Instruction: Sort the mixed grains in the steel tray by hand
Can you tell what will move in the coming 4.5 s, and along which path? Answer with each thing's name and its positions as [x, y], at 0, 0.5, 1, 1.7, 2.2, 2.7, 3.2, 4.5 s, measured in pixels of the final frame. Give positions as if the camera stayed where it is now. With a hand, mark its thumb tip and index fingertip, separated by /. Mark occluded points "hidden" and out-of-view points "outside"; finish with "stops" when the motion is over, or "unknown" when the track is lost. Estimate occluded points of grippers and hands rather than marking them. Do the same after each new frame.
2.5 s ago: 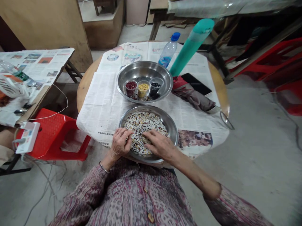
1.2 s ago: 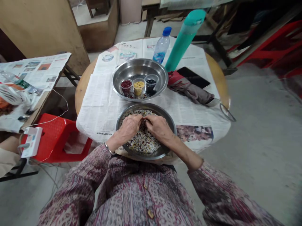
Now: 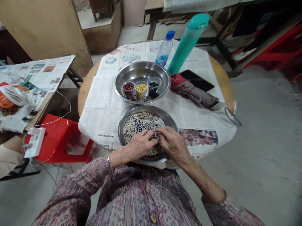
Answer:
mixed grains and beans: [143, 129] [145, 135] [145, 131] [146, 131] [146, 136] [145, 136] [147, 134] [142, 130]
left hand: [149, 145]/[155, 142] [142, 131]/[146, 128] [142, 151]/[149, 153] [129, 132]/[135, 134] [139, 140]/[137, 126] [151, 130]/[157, 129] [141, 126]/[139, 122] [155, 141]/[157, 137]
right hand: [161, 134]/[153, 131] [151, 129]/[147, 125] [159, 143]/[152, 141] [138, 138]/[133, 139] [155, 126]/[154, 125] [162, 127]/[153, 122] [158, 134]/[153, 131] [160, 125]/[153, 120]

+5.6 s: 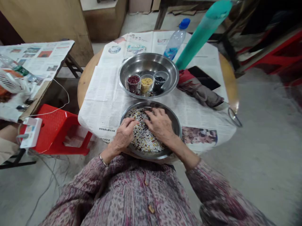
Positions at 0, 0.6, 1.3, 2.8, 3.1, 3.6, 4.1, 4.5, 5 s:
small black bean: hidden hidden hidden [159, 97] [161, 76] [158, 80] hidden hidden hidden
left hand: [131, 126]/[139, 123] [135, 134]/[137, 135] [133, 134]/[136, 135] [135, 134]/[137, 134] [134, 134]/[136, 134] [133, 133]/[136, 134] [134, 133]/[136, 134] [134, 133]/[136, 133] [134, 133]/[135, 127]
right hand: [145, 119]/[145, 111] [160, 123]/[155, 118] [155, 132]/[145, 130] [160, 97]/[157, 98] [161, 75]/[160, 76] [159, 78]/[157, 80] [146, 129]/[147, 132] [147, 117]/[145, 118] [147, 128]/[144, 127]

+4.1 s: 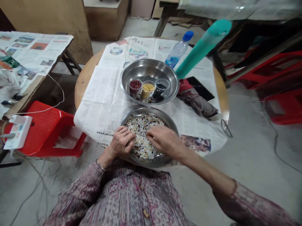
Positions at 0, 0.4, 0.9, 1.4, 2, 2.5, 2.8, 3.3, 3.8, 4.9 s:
mixed grains and beans: [144, 134] [144, 137] [145, 138] [149, 134] [150, 138] [149, 132] [152, 137] stops
left hand: [135, 139]/[136, 140] [134, 139]/[136, 139] [134, 139]/[136, 133] [142, 150]/[146, 145] [142, 131]/[144, 126] [156, 146]/[161, 146] [144, 126]/[147, 127] [151, 134]/[156, 136] [160, 146]/[167, 132] [151, 134]/[153, 117]
right hand: [147, 136]/[147, 138] [147, 123]/[145, 124] [147, 134]/[144, 133] [158, 140]/[152, 135] [163, 140]/[157, 132] [171, 142]/[163, 131] [170, 142]/[162, 131] [171, 142]/[163, 131] [174, 140]/[169, 130] [169, 140]/[165, 130]

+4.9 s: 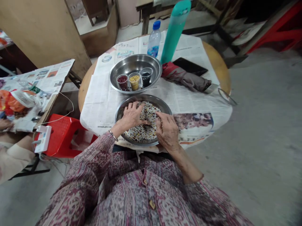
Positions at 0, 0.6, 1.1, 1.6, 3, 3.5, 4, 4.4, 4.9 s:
left hand: [146, 120]/[144, 105] [139, 134]/[148, 137] [125, 119]/[134, 117] [125, 125]/[129, 127] stops
right hand: [157, 120]/[154, 112] [157, 120]/[153, 113] [156, 120]/[151, 115] [138, 138]/[133, 136] [138, 113]/[138, 113] [133, 140]/[129, 140] [130, 119]/[131, 112] [147, 122]/[142, 124] [142, 118]/[140, 112]

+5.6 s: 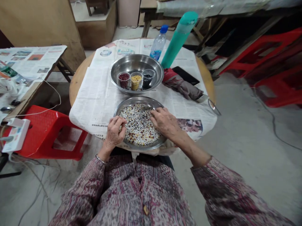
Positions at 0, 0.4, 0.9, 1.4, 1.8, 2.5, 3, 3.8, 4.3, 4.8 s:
left hand: [123, 125]/[127, 125] [123, 124]/[127, 126] [123, 124]/[127, 125] [123, 124]/[127, 125] [123, 124]/[127, 124] [124, 124]/[127, 125] [124, 125]/[127, 125] [123, 125]/[127, 125] [135, 133]/[133, 122] [146, 122]/[152, 123]
right hand: [151, 117]/[148, 117] [148, 121]/[143, 121] [138, 125]/[130, 123] [143, 119]/[139, 119] [125, 124]/[124, 120] [142, 118]/[140, 115] [143, 125]/[141, 129] [136, 125]/[130, 126] [154, 128]/[150, 127] [155, 131]/[152, 134]

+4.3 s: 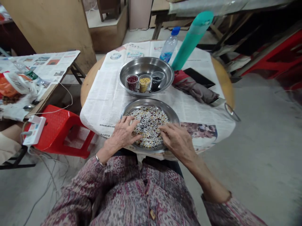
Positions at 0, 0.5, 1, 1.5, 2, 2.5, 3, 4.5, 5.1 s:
left hand: [141, 135]/[140, 123] [153, 124]/[159, 125] [145, 122]/[150, 121] [157, 133]/[161, 131] [146, 140]/[150, 132] [154, 117]/[157, 116] [150, 134]/[155, 134] [158, 120]/[163, 119] [142, 132]/[145, 132]
right hand: [161, 131]/[157, 130] [162, 134]/[159, 136] [163, 134]/[158, 133] [167, 134]/[162, 125] [165, 133]/[161, 132] [169, 134]/[164, 130] [171, 133]/[167, 127] [172, 134]/[167, 125] [170, 135]/[165, 126]

